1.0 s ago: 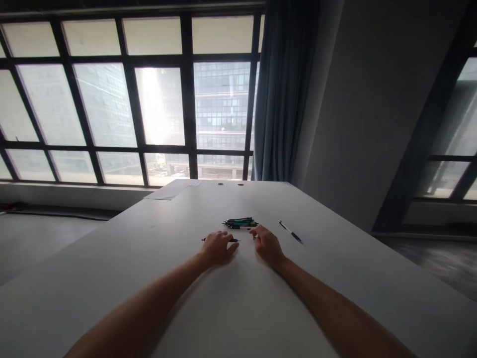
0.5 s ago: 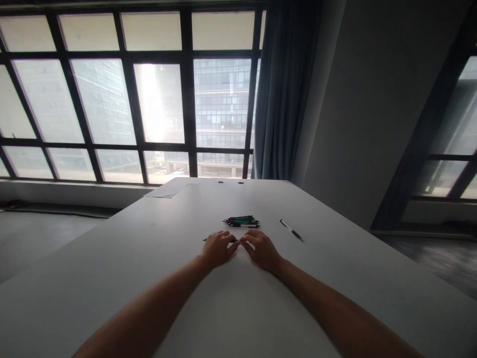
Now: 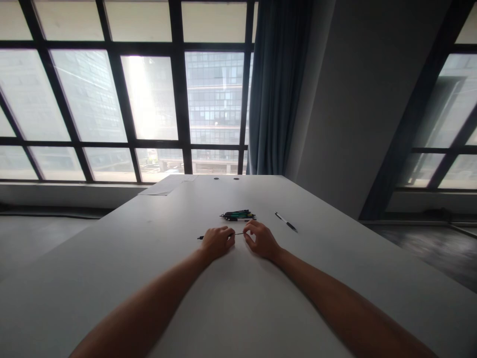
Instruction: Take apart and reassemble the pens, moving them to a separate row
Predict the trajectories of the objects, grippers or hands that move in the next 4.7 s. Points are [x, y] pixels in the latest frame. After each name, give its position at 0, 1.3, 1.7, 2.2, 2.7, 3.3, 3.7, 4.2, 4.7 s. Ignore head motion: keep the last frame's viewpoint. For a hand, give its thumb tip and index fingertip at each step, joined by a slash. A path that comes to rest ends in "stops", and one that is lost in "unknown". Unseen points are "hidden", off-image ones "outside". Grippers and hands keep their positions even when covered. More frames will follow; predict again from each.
right hand: [247, 234]/[244, 234] [241, 233]/[239, 234] [241, 234]/[240, 233] [242, 233]/[240, 233] [253, 228]/[253, 229] [248, 229]/[251, 230] [255, 228]/[251, 226] [257, 227]/[254, 228] [258, 225]/[253, 224]

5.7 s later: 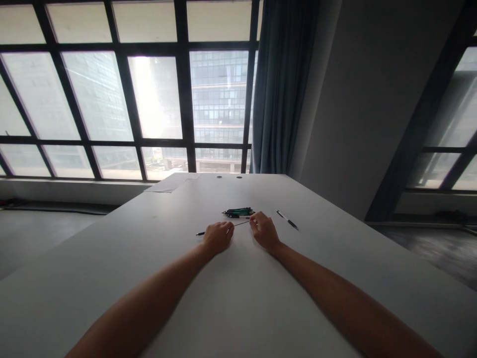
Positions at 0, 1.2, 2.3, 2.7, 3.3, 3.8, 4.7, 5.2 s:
left hand: [233, 227]/[233, 230] [229, 223]/[228, 225] [228, 227]/[227, 222] [225, 230]/[228, 222] [237, 232]/[242, 221] [225, 227]/[225, 224] [223, 226]/[223, 226] [223, 225]/[225, 222]
right hand: [252, 221]/[251, 222] [248, 227]/[247, 231] [251, 231]/[248, 232] [249, 231]/[246, 232] [242, 231]/[241, 230] [259, 217]/[256, 216] [250, 232]/[248, 233] [250, 231]/[250, 234]

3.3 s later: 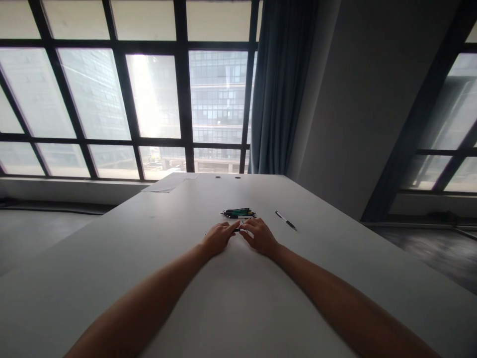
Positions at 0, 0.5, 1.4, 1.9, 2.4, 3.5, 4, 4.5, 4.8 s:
blue pen: [222, 233] [218, 227] [214, 229] [214, 227] [213, 226] [219, 225] [222, 228] stops
left hand: [235, 233]/[241, 222] [223, 227]/[223, 224] [222, 227]/[222, 227] [221, 225]/[223, 223] [224, 224]/[222, 227] [228, 223]/[231, 220] [231, 227]/[233, 226] stops
right hand: [241, 231]/[240, 231] [258, 217]/[254, 217] [248, 232]/[246, 233] [248, 231]/[248, 234] [253, 224]/[251, 227] [254, 226]/[248, 222] [253, 228]/[249, 229] [253, 228]/[250, 230] [246, 225]/[243, 228]

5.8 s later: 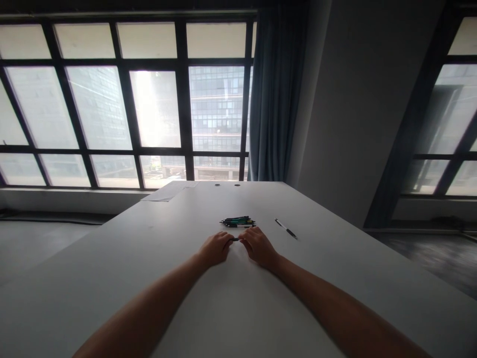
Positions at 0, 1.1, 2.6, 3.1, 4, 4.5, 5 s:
small pen tip cone: hidden [256, 235] [247, 236] [242, 238] stops
left hand: [232, 242]/[236, 242] [231, 240]/[235, 240] [231, 239]/[231, 242] [228, 241]/[233, 242] [223, 247]/[234, 243] [224, 245]/[235, 242] [226, 245]/[236, 243]
right hand: [242, 239]/[239, 241] [261, 236]/[252, 230] [249, 237]/[244, 237] [244, 239]/[238, 238] [241, 239]/[238, 242] stops

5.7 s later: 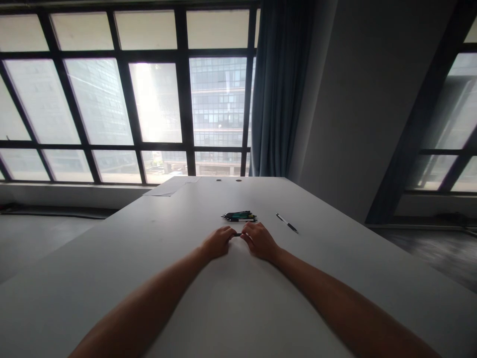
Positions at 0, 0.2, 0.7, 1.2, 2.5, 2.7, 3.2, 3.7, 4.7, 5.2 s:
blue pen: [227, 237] [226, 237] [238, 228] [258, 231] [266, 219] [264, 218] [262, 229] [261, 229] [243, 225] [266, 208]
left hand: [230, 238]/[238, 237] [231, 238]/[238, 237] [231, 232]/[235, 229] [231, 236]/[232, 232] [229, 233]/[230, 237] [229, 233]/[231, 237] [230, 234]/[232, 237] [230, 234]/[231, 236] [248, 253]/[252, 234] [243, 244]/[247, 225]
right hand: [242, 234]/[243, 236] [241, 233]/[243, 236] [253, 223]/[251, 224] [239, 238]/[248, 239] [255, 211]/[258, 220] [250, 212]/[253, 220] [247, 234]/[250, 233] [245, 230]/[248, 231] [248, 232]/[240, 221] [267, 211]/[264, 207]

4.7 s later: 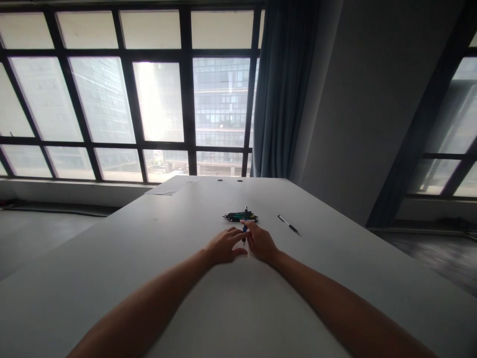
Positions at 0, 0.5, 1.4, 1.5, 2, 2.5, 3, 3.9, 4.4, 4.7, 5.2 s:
blue pen: [245, 226] [268, 209] [298, 224] [294, 223] [298, 217] [291, 225] stops
green pen: [238, 216] [238, 216] [238, 216] [238, 216] [238, 216] [238, 216] [238, 216] [238, 218] [234, 226] [231, 223] [237, 226]
left hand: [249, 253]/[253, 235] [244, 245]/[249, 225] [241, 244]/[242, 244] [241, 243]/[243, 244] [241, 243]/[242, 245] [241, 243]/[243, 244] [241, 243]/[242, 245] [232, 230]/[234, 216] [232, 224]/[232, 225] [230, 223]/[232, 222] [232, 230]/[237, 225]
right hand: [249, 233]/[241, 221] [268, 212]/[265, 208] [295, 224]/[294, 222] [292, 224]/[292, 223] [296, 217]/[298, 219] [287, 224]/[288, 223] [276, 220]/[277, 218] [252, 224]/[246, 221] [240, 238]/[237, 233] [240, 238]/[237, 230] [243, 228]/[245, 219]

